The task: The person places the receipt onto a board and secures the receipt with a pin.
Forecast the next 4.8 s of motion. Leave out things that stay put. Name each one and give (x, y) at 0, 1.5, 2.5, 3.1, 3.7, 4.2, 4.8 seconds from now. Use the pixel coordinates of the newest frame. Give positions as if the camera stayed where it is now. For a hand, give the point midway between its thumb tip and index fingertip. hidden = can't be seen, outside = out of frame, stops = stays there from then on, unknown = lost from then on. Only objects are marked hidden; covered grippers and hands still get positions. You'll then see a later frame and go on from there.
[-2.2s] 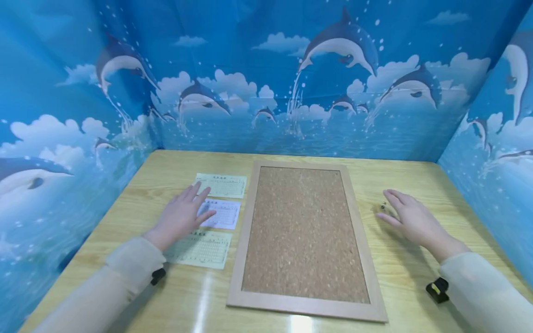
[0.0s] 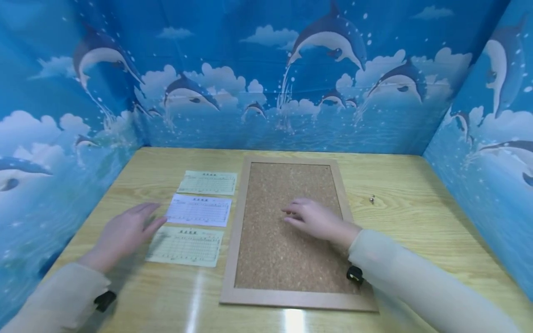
pale yellow-green receipt: (186, 246) (186, 246) (182, 249) (180, 244) (189, 237) (192, 241) (197, 237)
left hand: (161, 213) (156, 238) (154, 236) (147, 240) (153, 235) (159, 241) (162, 240)
right hand: (281, 217) (226, 251) (221, 250) (223, 244) (223, 242) (227, 243) (229, 237)

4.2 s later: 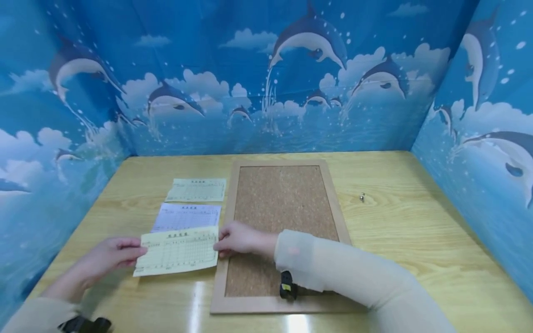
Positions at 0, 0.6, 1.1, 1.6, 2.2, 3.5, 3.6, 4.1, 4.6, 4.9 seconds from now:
pale yellow-green receipt: (177, 251) (182, 246) (183, 245) (186, 241) (203, 233) (230, 224) (233, 223) (247, 219) (257, 212) (262, 210)
left hand: (145, 252) (149, 251) (150, 249) (153, 244) (169, 237) (196, 224) (198, 224) (213, 219) (221, 218) (225, 216)
right hand: (216, 251) (218, 243) (219, 239) (223, 236) (237, 229) (263, 221) (265, 219) (279, 214) (289, 209) (294, 207)

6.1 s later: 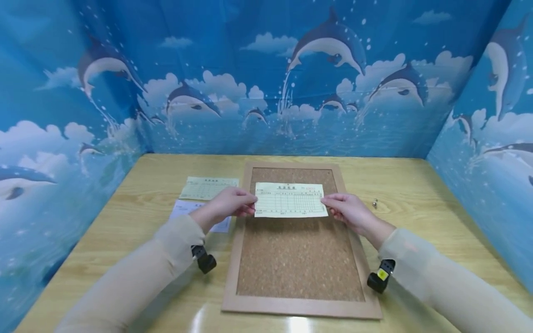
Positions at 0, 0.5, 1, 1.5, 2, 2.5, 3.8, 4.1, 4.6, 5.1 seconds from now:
pale yellow-green receipt: (290, 200) (294, 197) (295, 193) (295, 193) (296, 193) (298, 191) stops
left hand: (257, 203) (261, 201) (262, 196) (264, 196) (266, 196) (268, 194) (268, 186) (268, 186) (268, 185) (279, 195)
right hand: (320, 202) (324, 198) (324, 195) (324, 193) (325, 194) (325, 191) (323, 185) (321, 185) (322, 183) (320, 190)

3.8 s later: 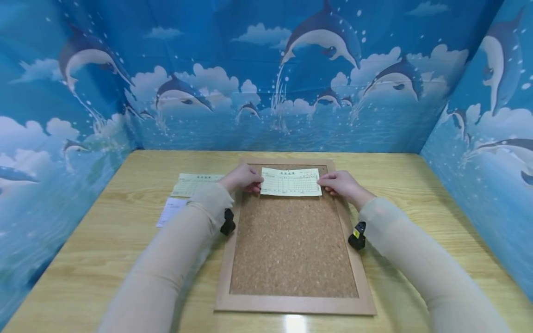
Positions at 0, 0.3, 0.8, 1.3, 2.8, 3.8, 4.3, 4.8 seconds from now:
left hand: (262, 183) (262, 183) (262, 182) (273, 193) unknown
right hand: (318, 181) (315, 182) (316, 179) (314, 187) (307, 193) unknown

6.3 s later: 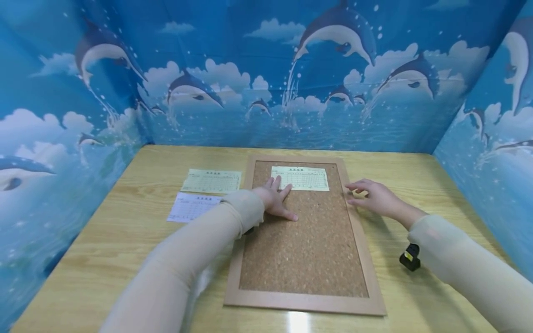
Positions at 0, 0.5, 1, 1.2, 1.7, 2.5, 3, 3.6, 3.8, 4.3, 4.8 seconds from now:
right hand: (347, 193) (353, 193) (362, 191) (367, 191) (380, 190) (387, 193) (383, 199) (380, 201) stops

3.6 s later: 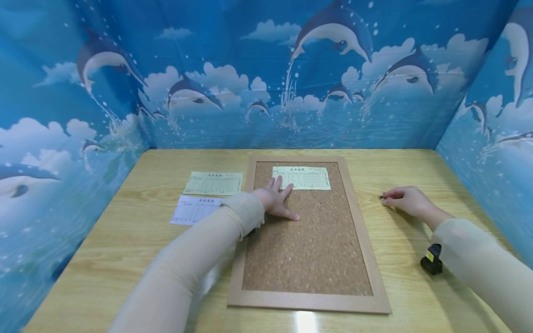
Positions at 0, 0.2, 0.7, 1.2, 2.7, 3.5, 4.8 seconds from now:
small metal pin: (381, 197) (382, 197) (381, 197) (381, 197) (363, 183) (340, 178) (321, 169)
right hand: (382, 199) (381, 199) (381, 199) (382, 200) (361, 182) (338, 178) (320, 168)

